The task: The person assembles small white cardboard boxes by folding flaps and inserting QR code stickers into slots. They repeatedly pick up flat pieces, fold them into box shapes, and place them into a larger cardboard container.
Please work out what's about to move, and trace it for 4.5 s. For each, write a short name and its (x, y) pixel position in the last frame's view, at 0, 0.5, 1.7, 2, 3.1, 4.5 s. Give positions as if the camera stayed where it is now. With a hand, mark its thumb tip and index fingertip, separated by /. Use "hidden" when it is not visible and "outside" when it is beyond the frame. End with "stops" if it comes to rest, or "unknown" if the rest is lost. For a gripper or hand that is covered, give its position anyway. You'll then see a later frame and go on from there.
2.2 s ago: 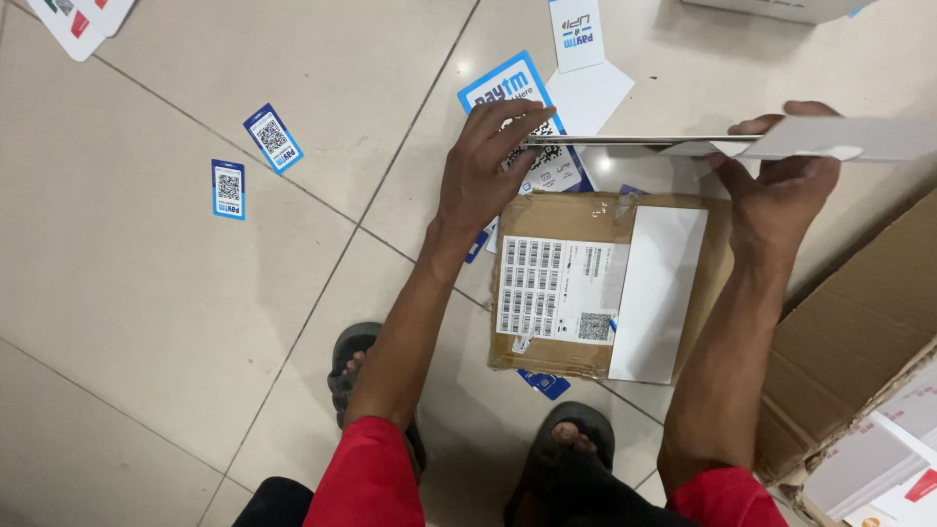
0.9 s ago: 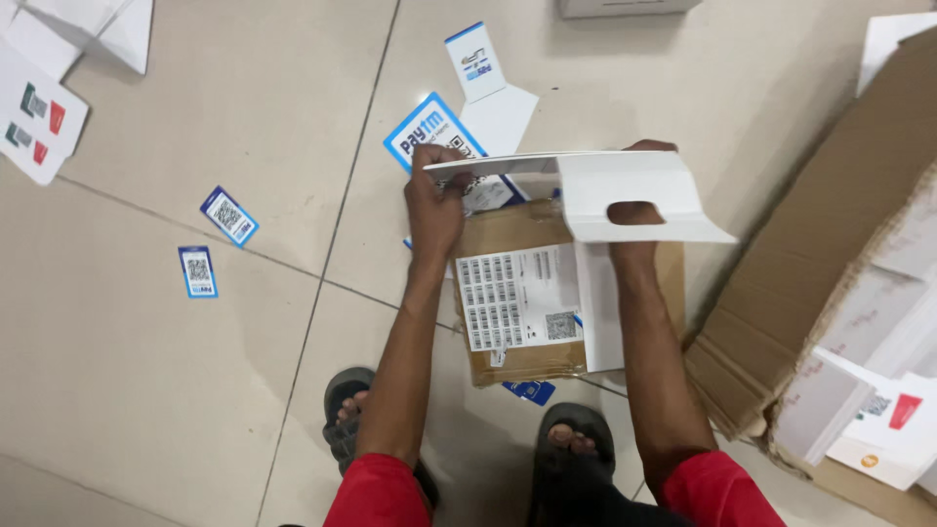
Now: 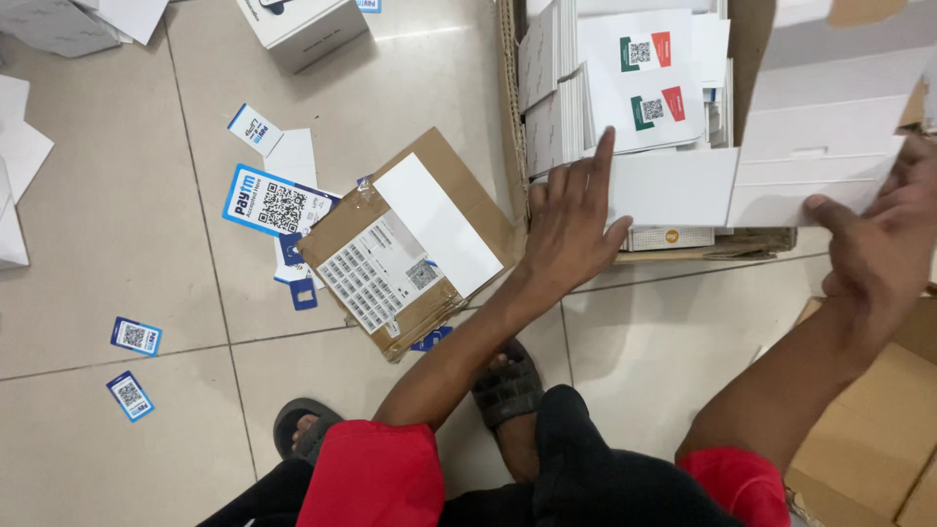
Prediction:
flat white box blanks: (813, 139) (666, 184) (643, 219) stops
brown cardboard sheet with barcode label: (410, 242) (410, 242) (407, 258) (353, 271) (352, 261) (868, 127)
white rectangular sheet: (438, 224) (438, 224) (446, 241) (418, 251) (435, 355) (435, 355)
left hand: (623, 226)/(603, 141) (589, 253)/(589, 215) (341, 312)/(288, 294) (299, 316)/(266, 307) (271, 268)/(170, 246) (595, 274)/(608, 229)
right hand: (801, 200)/(870, 142) (665, 237)/(737, 170) (417, 257)/(461, 195) (395, 255)/(426, 210) (475, 323)/(461, 301) (841, 198)/(840, 193)

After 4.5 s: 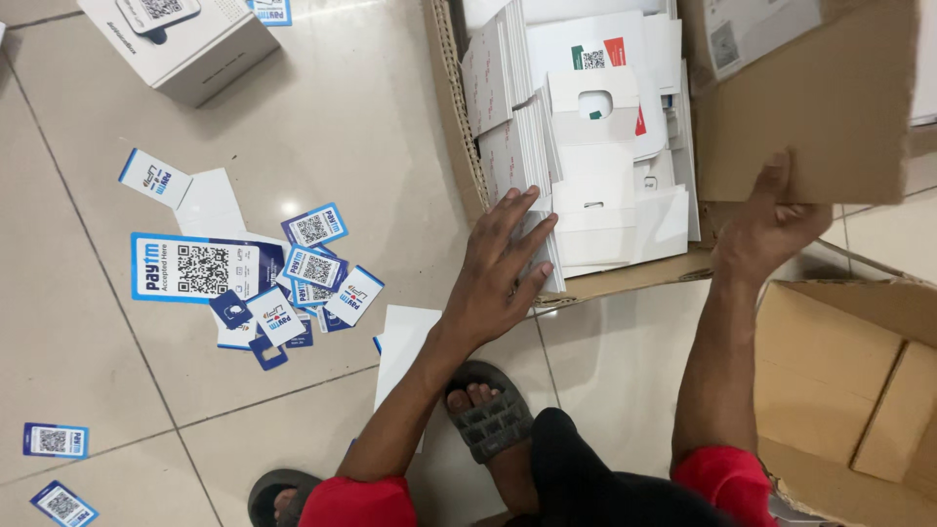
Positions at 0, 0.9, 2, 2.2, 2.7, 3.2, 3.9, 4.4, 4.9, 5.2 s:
brown cardboard sheet with barcode label: (798, 81) (756, 64) hidden hidden hidden hidden hidden hidden hidden hidden
white rectangular sheet: (404, 359) (404, 359) (320, 268) (289, 236) (223, 192) (253, 185) (311, 228) (278, 232) (282, 215) (298, 186)
large Paytm QR sign sticker: (202, 269) (202, 269) (202, 269) (112, 210) (73, 167) (123, 170) (227, 206) (227, 206) (212, 207) (229, 187)
bunch of small Paytm stickers: (310, 278) (310, 278) (232, 217) (189, 177) (206, 195) (206, 195) (335, 259) (326, 283) (345, 290) (345, 290)
left hand: (548, 264)/(554, 216) (513, 258)/(506, 208) (237, 270)/(185, 263) (191, 230)/(128, 228) (114, 174)/(85, 164) (149, 200)/(120, 183) (286, 374)/(238, 407) (290, 301)/(229, 308) (271, 289)/(251, 290) (289, 261)/(266, 262)
right hand: (779, 157)/(778, 151) (738, 156)/(783, 132) (276, 264)/(273, 203) (232, 218)/(237, 161) (151, 194)/(54, 120) (216, 207)/(133, 144) (332, 267)/(293, 186) (302, 265)/(288, 222) (284, 257)/(295, 219) (289, 259)/(294, 231)

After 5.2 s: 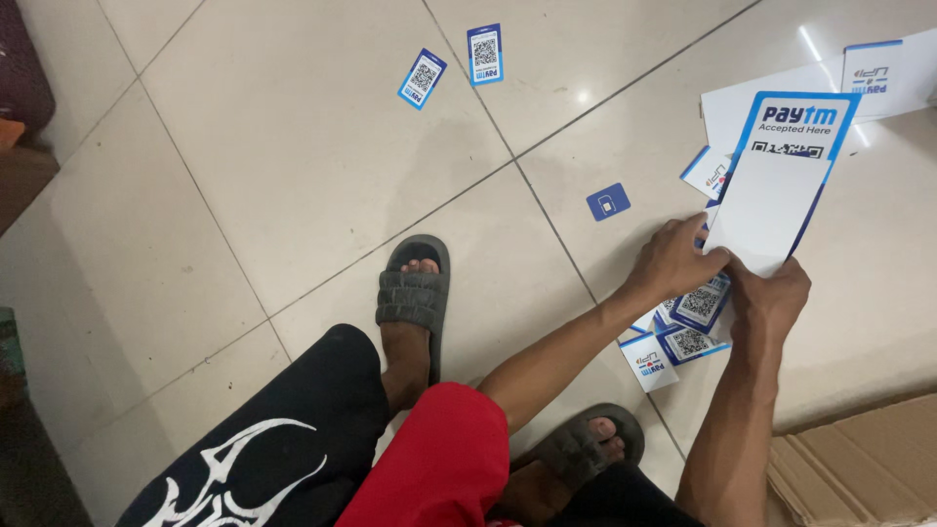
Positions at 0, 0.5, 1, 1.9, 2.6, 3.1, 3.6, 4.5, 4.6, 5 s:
white rectangular sheet: (764, 209) (756, 233) (731, 276) (725, 301) (711, 281) (733, 293) (713, 286) outside outside outside
large Paytm QR sign sticker: (783, 158) (794, 196) (764, 232) (698, 239) (718, 276) (738, 295) (726, 295) outside outside outside
left hand: (724, 254)/(699, 216) (667, 261)/(671, 230) (679, 276)/(692, 210) (638, 229)/(659, 142) (658, 253)/(681, 225) (704, 283)/(702, 265) (688, 274)/(698, 265) outside outside (643, 335)/(683, 236)
right hand: (724, 252)/(752, 247) (762, 294)/(787, 281) (747, 330)/(753, 312) (758, 333)/(766, 315) (764, 334)/(776, 324) (774, 338)/(784, 320) (768, 345)/(773, 333) outside outside (776, 429)/(844, 420)

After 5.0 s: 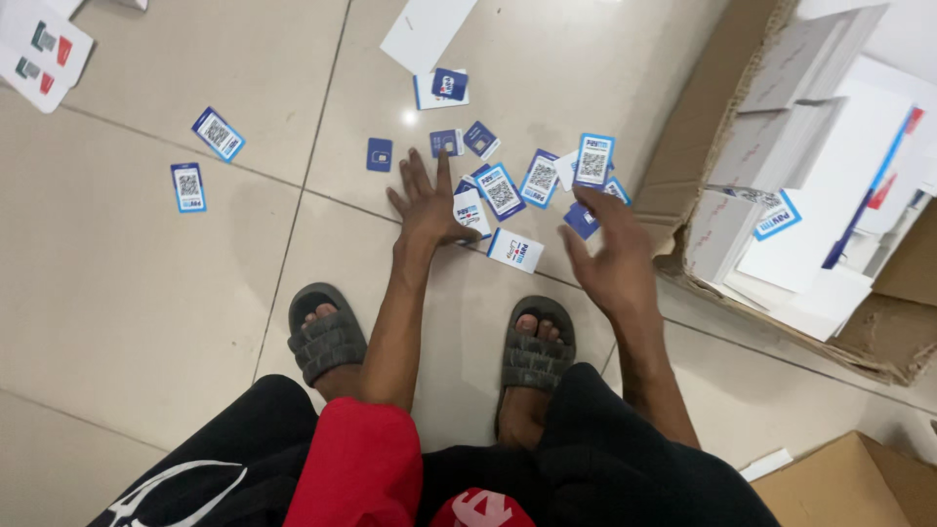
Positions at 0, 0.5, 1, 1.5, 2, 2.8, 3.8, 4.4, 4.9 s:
bunch of small Paytm stickers: (505, 193) (513, 177) (482, 97) (487, 83) (495, 83) (497, 133) (512, 156) (544, 187) (542, 183)
left hand: (477, 244)/(437, 151) (466, 204)/(372, 142) (455, 133)/(414, 57) (457, 27)/outside (467, 69)/(455, 29) (473, 180)/(475, 77) (477, 165)/(487, 135) (462, 208)/(448, 143) (485, 201)/(495, 161)
right hand: (566, 233)/(594, 188) (489, 236)/(543, 135) (469, 89)/(481, 59) (436, 107)/(470, 28) (461, 99)/(487, 52) (495, 188)/(489, 92) (514, 166)/(505, 123) (534, 210)/(562, 147) (524, 209)/(560, 139)

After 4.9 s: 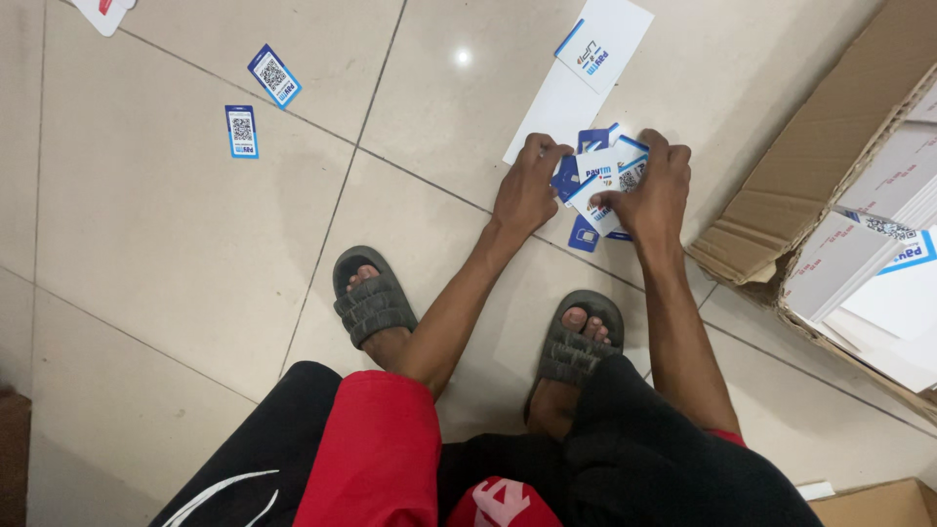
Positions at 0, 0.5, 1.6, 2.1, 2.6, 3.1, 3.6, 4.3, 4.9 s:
bunch of small Paytm stickers: (603, 179) (598, 180) (601, 158) (608, 160) (599, 162) (580, 176) (581, 173) (580, 174) (644, 182)
left hand: (549, 194)/(567, 152) (567, 193)/(581, 142) (582, 165)/(577, 142) (580, 168)/(580, 143) (574, 175)/(568, 135) (559, 182)/(557, 152) (563, 187)/(564, 141) (562, 192)/(572, 145) (624, 192)/(630, 140)
right hand: (593, 207)/(644, 135) (590, 212)/(619, 156) (633, 166)/(643, 139) (638, 175)/(672, 130) (622, 183)/(661, 138) (610, 178)/(617, 154) (605, 188)/(627, 143) (596, 193)/(607, 155) (688, 207)/(700, 183)

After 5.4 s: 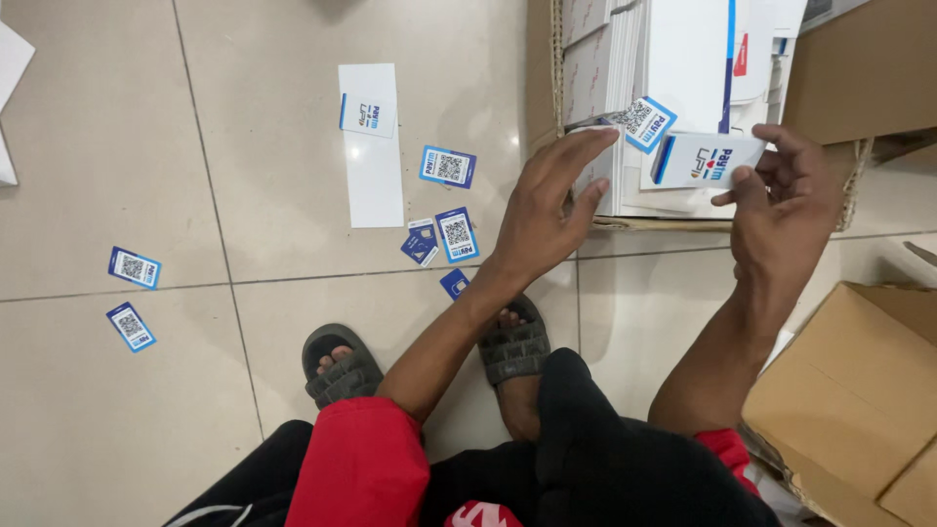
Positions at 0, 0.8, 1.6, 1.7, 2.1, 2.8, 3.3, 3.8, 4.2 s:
bunch of small Paytm stickers: (706, 161) (598, 175) stops
long white backing strip: (372, 145) (365, 116) (310, 73) (300, 80) (309, 72) stops
white Paytm UPI sticker: (366, 116) (366, 116) (320, 53) (313, 61) (314, 49) (314, 49) (314, 49) (314, 49) hidden
small Paytm QR sticker: (448, 167) (448, 167) (367, 46) (369, 59) (379, 67) (368, 64) (369, 102) (354, 81) (284, 47)
small Paytm QR sticker: (457, 236) (454, 212) (401, 116) (393, 102) (403, 117) (461, 66) (419, 89) (417, 96) (349, 69)
blue SIM card holders: (420, 243) (421, 224) (359, 102) (354, 108) (354, 108) (356, 130) (357, 146) (348, 167) (292, 93)
blue SIM card frame: (455, 284) (448, 272) (373, 141) stops
left hand: (603, 183)/(612, 131) (383, 197)/(346, 166) (262, 160)/(266, 115) (236, 158)/(245, 113) (160, 165)/(172, 146) (355, 115)/(337, 61) (345, 168)/(334, 129) (338, 184)/(317, 157) (271, 94)/(256, 72)
right hand: (736, 167)/(753, 134) (437, 314)/(412, 223) (338, 150)/(345, 76) (353, 161)/(368, 64) (390, 151)/(389, 81) (433, 69)/(396, 54) (400, 120)/(372, 65) (366, 118)/(374, 84) (300, 71)/(306, 32)

